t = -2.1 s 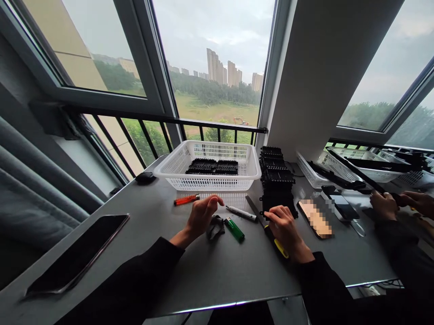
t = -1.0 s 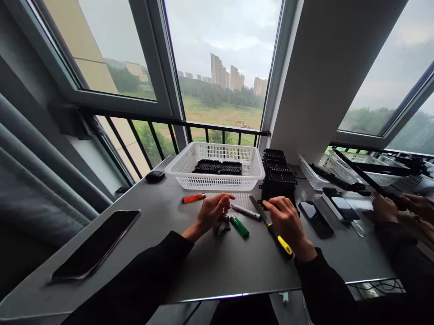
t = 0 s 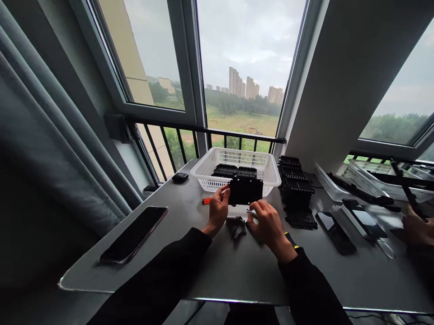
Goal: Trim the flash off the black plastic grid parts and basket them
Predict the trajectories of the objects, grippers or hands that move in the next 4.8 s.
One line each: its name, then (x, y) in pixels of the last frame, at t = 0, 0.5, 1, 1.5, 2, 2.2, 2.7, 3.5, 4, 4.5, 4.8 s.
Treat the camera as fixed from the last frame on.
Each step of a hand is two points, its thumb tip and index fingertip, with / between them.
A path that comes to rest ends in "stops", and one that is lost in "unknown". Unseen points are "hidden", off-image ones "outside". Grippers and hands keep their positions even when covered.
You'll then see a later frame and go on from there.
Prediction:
black plastic grid part: (245, 190) (244, 186) (245, 184) (258, 195) (264, 203) (264, 203) (263, 203) (260, 199) (256, 197) (257, 197) (261, 200)
green lighter: (254, 228) (251, 226) (255, 220) (260, 212) (254, 213) (254, 213) (254, 213) (263, 208) (272, 205) (274, 205) (264, 208)
left hand: (230, 189)/(231, 187) (230, 189)/(228, 185) (235, 192)/(232, 185) (245, 202)/(245, 197) (250, 208)/(252, 206) (249, 208)/(252, 205) (247, 208)/(251, 206) (244, 204)/(246, 200) (242, 200)/(243, 197) (242, 201)/(243, 198) (245, 205)/(248, 200)
right hand: (252, 216)/(251, 213) (255, 230)/(255, 226) unknown

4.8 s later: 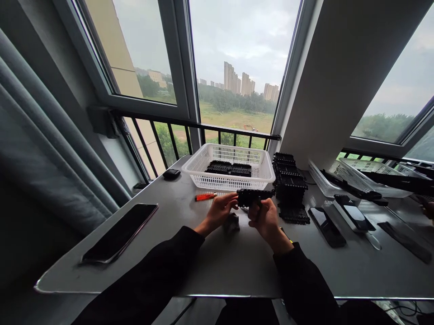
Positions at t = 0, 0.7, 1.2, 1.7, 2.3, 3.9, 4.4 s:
black plastic grid part: (254, 197) (248, 187) (246, 193) (246, 196) (248, 197) (244, 192) (243, 187)
green lighter: (258, 204) (261, 206) (268, 203) (269, 204) (254, 207) (259, 205) (259, 207)
left hand: (239, 202)/(242, 197) (237, 195)/(236, 188) (245, 202)/(242, 193) (240, 199)/(236, 192) (239, 201)/(235, 199) (238, 197)/(230, 196) (237, 195)/(222, 186)
right hand: (260, 201)/(260, 209) (249, 201)/(256, 208) (255, 199)/(261, 203) (258, 199)/(260, 203) (253, 201)/(252, 212) (248, 203)/(255, 211) (245, 204)/(253, 205)

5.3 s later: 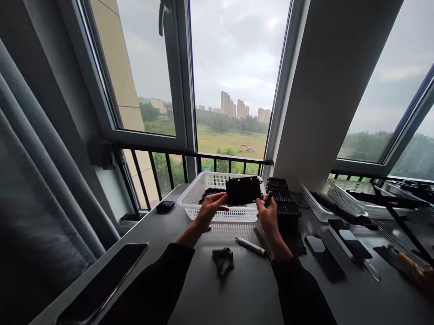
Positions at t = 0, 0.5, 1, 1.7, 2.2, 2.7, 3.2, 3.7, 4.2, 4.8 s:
black plastic grid part: (243, 190) (250, 184) (250, 187) (254, 189) (253, 189) (252, 189) (251, 187) (245, 183) (251, 188) (251, 190)
green lighter: (268, 200) (278, 190) (257, 197) (248, 198) (262, 195) (265, 196) (251, 197) (274, 190) (280, 190) (278, 190)
left hand: (232, 196)/(231, 201) (241, 190)/(238, 184) (242, 193)/(237, 185) (240, 197)/(241, 193) (237, 192)/(235, 189) (236, 192)/(236, 187) (237, 193)/(238, 186) (240, 196)/(232, 176) (243, 191)/(240, 189) (246, 194)/(239, 193)
right hand: (257, 198)/(262, 202) (265, 191)/(271, 194) (258, 186)/(255, 202) (251, 196)/(250, 204) (265, 191)/(266, 201) (266, 191)/(267, 201) (251, 190)/(251, 203) (259, 186)/(268, 189) (265, 186)/(273, 190) (268, 185)/(272, 193)

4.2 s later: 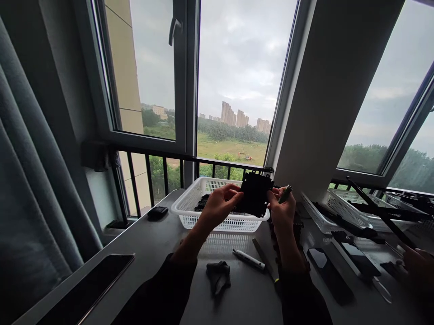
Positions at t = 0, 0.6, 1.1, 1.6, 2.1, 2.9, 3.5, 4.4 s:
black plastic grid part: (254, 193) (254, 195) (252, 192) (255, 192) (254, 195) (248, 185) (253, 190) (255, 183)
left hand: (246, 195)/(242, 194) (248, 199)/(241, 198) (245, 198)/(241, 196) (241, 200)/(243, 199) (242, 202)/(244, 202) (236, 191)/(235, 189) (241, 195)/(243, 184) (243, 193)/(239, 185)
right hand: (269, 191)/(276, 196) (272, 189)/(276, 198) (270, 188)/(257, 196) (257, 195)/(255, 208) (265, 196)/(262, 205) unknown

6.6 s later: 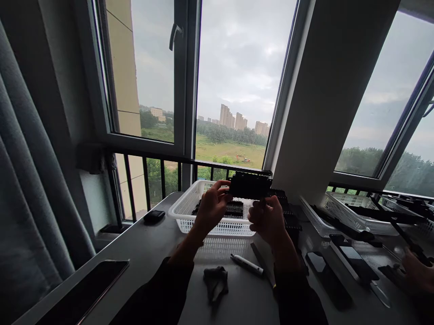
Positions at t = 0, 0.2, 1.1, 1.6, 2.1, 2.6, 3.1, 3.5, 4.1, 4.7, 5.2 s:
black plastic grid part: (251, 186) (252, 188) (251, 196) (233, 226) (243, 252) (242, 248) (235, 241) (231, 238) (232, 240) stops
green lighter: hidden hidden (283, 205) (237, 287) (245, 300) stops
metal file with yellow-black handle: (268, 274) (268, 274) (268, 274) (268, 274) (268, 274) (268, 274) (277, 295) (314, 248) (247, 245) (245, 245) (241, 248)
left hand: (233, 198)/(234, 186) (235, 198)/(235, 187) (244, 198)/(238, 191) (220, 232)/(217, 238) (227, 243)/(226, 248) (236, 246)/(232, 235) (231, 240)/(225, 231) (227, 237)/(221, 229) (229, 239)/(223, 232) stops
right hand: (265, 198)/(266, 210) (265, 197)/(265, 209) (269, 198)/(268, 203) (244, 298)/(238, 282) (259, 248)/(258, 250) (272, 265)/(273, 259) (283, 300)/(278, 290) (310, 258)/(300, 245) (251, 243)/(258, 251) (250, 245)/(259, 255) (249, 246)/(258, 256)

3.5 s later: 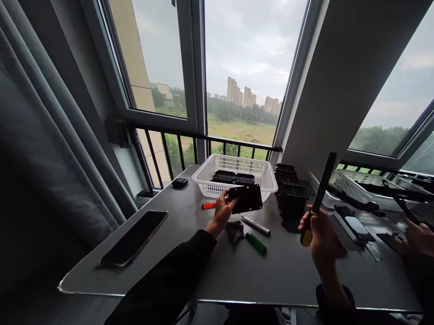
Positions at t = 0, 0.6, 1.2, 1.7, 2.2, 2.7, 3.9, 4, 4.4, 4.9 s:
metal file with yellow-black handle: (318, 200) (258, 203) (257, 202) (253, 205) (252, 207) (253, 207) (267, 201) (259, 203) (266, 203) (258, 204)
right hand: (312, 213)/(305, 205) (261, 204)/(267, 211) (260, 205)/(267, 214) (259, 206)/(266, 214) (259, 207)/(266, 215) (258, 208)/(264, 216) (268, 202)/(273, 213) (264, 204)/(270, 214) (266, 203)/(272, 214) (262, 205)/(268, 215)

